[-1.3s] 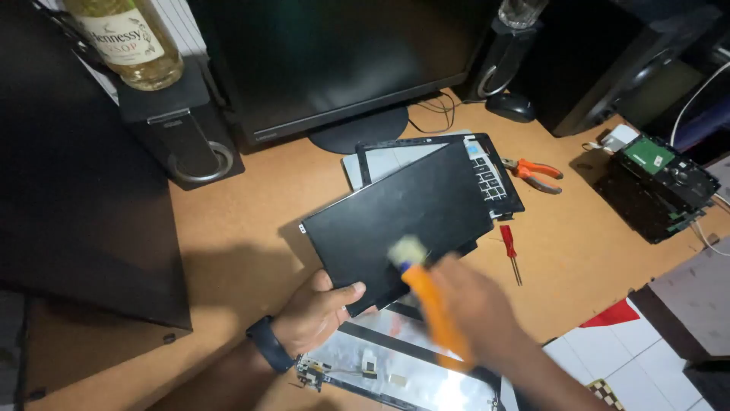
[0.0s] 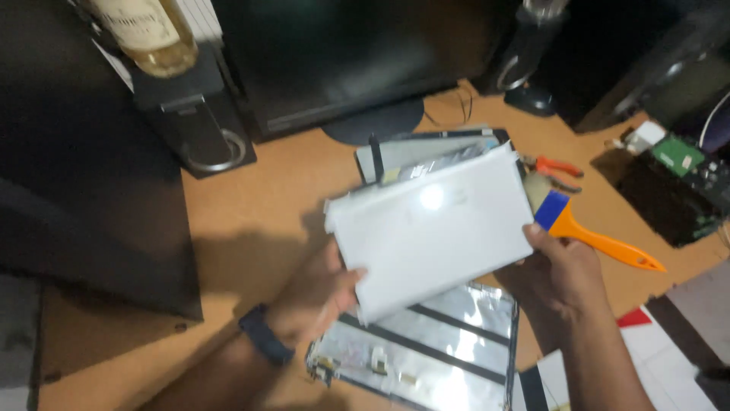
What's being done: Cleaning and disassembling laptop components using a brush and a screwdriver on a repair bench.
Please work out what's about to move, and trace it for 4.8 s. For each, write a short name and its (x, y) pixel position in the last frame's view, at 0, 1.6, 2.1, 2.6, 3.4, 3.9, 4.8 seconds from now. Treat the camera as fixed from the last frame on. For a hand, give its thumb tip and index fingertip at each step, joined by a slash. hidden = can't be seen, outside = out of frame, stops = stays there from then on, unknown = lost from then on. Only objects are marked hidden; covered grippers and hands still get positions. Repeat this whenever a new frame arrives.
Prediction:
laptop LCD panel with white back: (429, 232) (410, 197) (398, 183) (455, 169) (458, 162) (387, 200) (293, 208)
orange-handled paintbrush: (584, 232) (390, 358) (638, 277) (640, 282) (630, 279) (636, 272) (618, 246)
left hand: (363, 264)/(375, 225) (367, 259)/(374, 219) (350, 215)/(350, 178) (397, 162)/(389, 144) (391, 163)/(398, 160) (316, 218)/(325, 202) (240, 261)/(239, 242)
right hand: (530, 223)/(530, 213) (387, 365)/(382, 325) (605, 260)/(597, 265) (610, 264)/(605, 265) (597, 263)/(595, 257) (606, 256)/(599, 258) (594, 238)/(585, 244)

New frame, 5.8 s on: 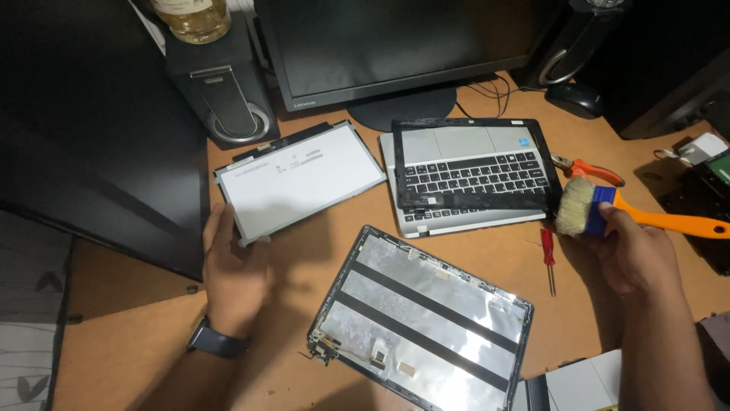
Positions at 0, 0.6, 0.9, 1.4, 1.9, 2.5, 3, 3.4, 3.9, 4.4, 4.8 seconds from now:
orange-handled paintbrush: (634, 216) (630, 209) (643, 224) (656, 237) (628, 221) (502, 242) (519, 255) (516, 259) (454, 261) (534, 158) (583, 102)
black laptop screen bezel: (474, 166) (472, 164) (476, 161) (489, 137) (476, 125) (452, 135) (469, 142) (500, 127) (524, 133) (495, 178) (496, 167)
left hand: (259, 238)/(230, 208) (402, 204)/(392, 201) (405, 190)/(387, 166) (414, 222)/(429, 200) (416, 233)/(431, 204) (425, 247)/(436, 213) (417, 247)/(432, 201) (412, 238)/(435, 211) (405, 235)/(427, 208) (401, 247)/(442, 222) (401, 242)/(440, 219)
right hand: (604, 201)/(601, 205) (592, 200)/(595, 221) (607, 213)/(618, 220) (613, 214)/(626, 216) (580, 198)/(585, 209) (496, 233)/(499, 232) (478, 244)/(478, 234) (478, 259)/(467, 238) (434, 258)/(421, 253) (474, 156)/(476, 143) (514, 110)/(521, 79)

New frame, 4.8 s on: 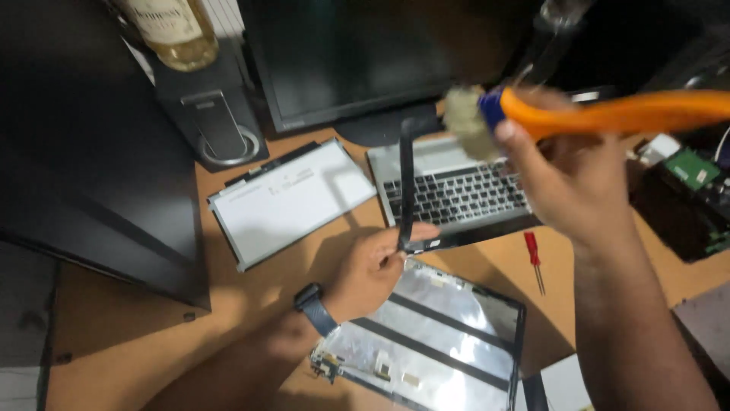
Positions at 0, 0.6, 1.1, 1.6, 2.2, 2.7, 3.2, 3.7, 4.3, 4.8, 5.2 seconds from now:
orange-handled paintbrush: (559, 118) (566, 139) (629, 133) (671, 118) outside (653, 121) (701, 139) (661, 101) (678, 79) (565, 195) (495, 210)
black laptop screen bezel: (479, 177) (461, 189) (456, 171) (452, 183) (511, 156) (472, 159) (476, 163) (477, 163) (508, 150) (503, 184) (497, 165)
left hand: (398, 255)/(434, 230) (413, 215)/(422, 148) (359, 169)/(385, 158) (357, 176)/(319, 221) (427, 214)/(441, 160) (422, 129)/(443, 85) (396, 130)/(417, 100) (400, 135)/(423, 99) (394, 155)/(423, 88) (411, 141)/(433, 105) (410, 136)/(430, 101)
right hand: (499, 127)/(502, 99) (510, 157)/(495, 125) (577, 125)/(588, 115) (617, 109)/(621, 107) outside/(651, 40) (592, 101)/(605, 74) (653, 101)/(663, 67) (592, 95)/(595, 99) (633, 83)/(605, 113) (540, 153)/(539, 152) (529, 178)/(524, 170)

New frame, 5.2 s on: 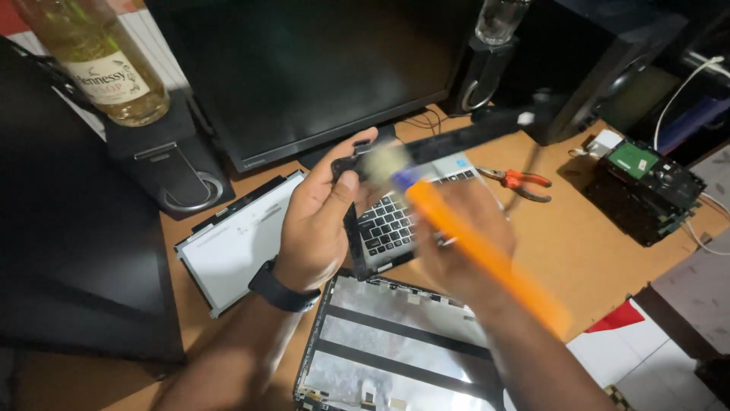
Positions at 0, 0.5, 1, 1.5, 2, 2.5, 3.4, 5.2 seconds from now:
orange-handled paintbrush: (454, 226) (639, 141) (494, 164) (601, 122) (616, 220) (603, 229) (590, 235) (619, 292)
black laptop screen bezel: (439, 188) (426, 173) (415, 191) (411, 173) (306, 179) (300, 233) (293, 234) (281, 227)
foil-lined laptop lid cover: (401, 352) (401, 352) (401, 352) (401, 352) (401, 352) (401, 352) (401, 352) (414, 339)
left hand: (353, 172)/(371, 136) (296, 154)/(307, 118) (325, 170)/(337, 132) (301, 160)/(309, 121) (205, 168)/(184, 128) (214, 240)/(207, 219) (309, 286)/(304, 280) (329, 300)/(319, 292)
right hand: (480, 193)/(474, 186) (606, 133)/(605, 146) (525, 152)/(513, 154) (569, 125)/(586, 129) (589, 215)/(597, 230) (578, 225)/(578, 231) (564, 229)/(568, 236) (570, 294)/(588, 321)

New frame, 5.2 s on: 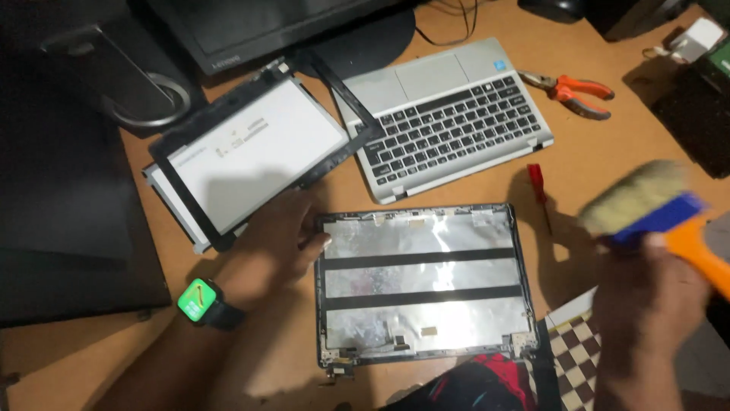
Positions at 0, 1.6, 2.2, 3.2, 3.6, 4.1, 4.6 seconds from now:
orange-handled paintbrush: (679, 234) (450, 243) (370, 275) (349, 266) (410, 273) (397, 298) (517, 237)
left hand: (327, 235)/(314, 225) (321, 296)/(334, 243) (317, 297)/(309, 263) (322, 299)/(332, 214) (318, 306)/(322, 219) (323, 304)/(332, 225) (327, 303)/(333, 221)
right hand: (614, 234)/(627, 263) (432, 271)/(421, 249) (382, 295)/(393, 296) (383, 259)/(363, 243) (398, 257)/(390, 243) (399, 282)/(356, 275) (509, 249)/(463, 232)

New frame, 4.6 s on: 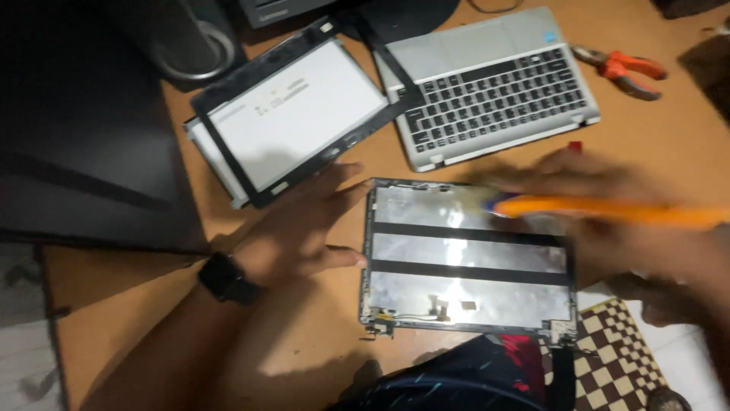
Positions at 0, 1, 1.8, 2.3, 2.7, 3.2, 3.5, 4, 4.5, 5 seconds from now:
orange-handled paintbrush: (559, 208) (476, 251) (593, 270) (575, 301) (558, 286) (563, 275) (499, 283) (450, 274) (516, 243) (494, 236)
left hand: (362, 262)/(373, 182) (370, 261)/(372, 180) (379, 263)/(384, 181) (375, 265)/(377, 185) (373, 270)/(374, 211) (387, 326)/(390, 332) (358, 364)/(369, 372) (373, 315)/(351, 301) (371, 313)/(320, 292) (371, 315)/(325, 292)
right hand: (549, 219)/(502, 202) (475, 283)/(470, 280) (572, 286)/(565, 277) (562, 320)/(536, 282) (531, 302)/(554, 324) (529, 288)/(535, 258) (466, 298)/(456, 268) (425, 310)/(419, 301) (496, 277)/(527, 304) (473, 269)/(491, 290)

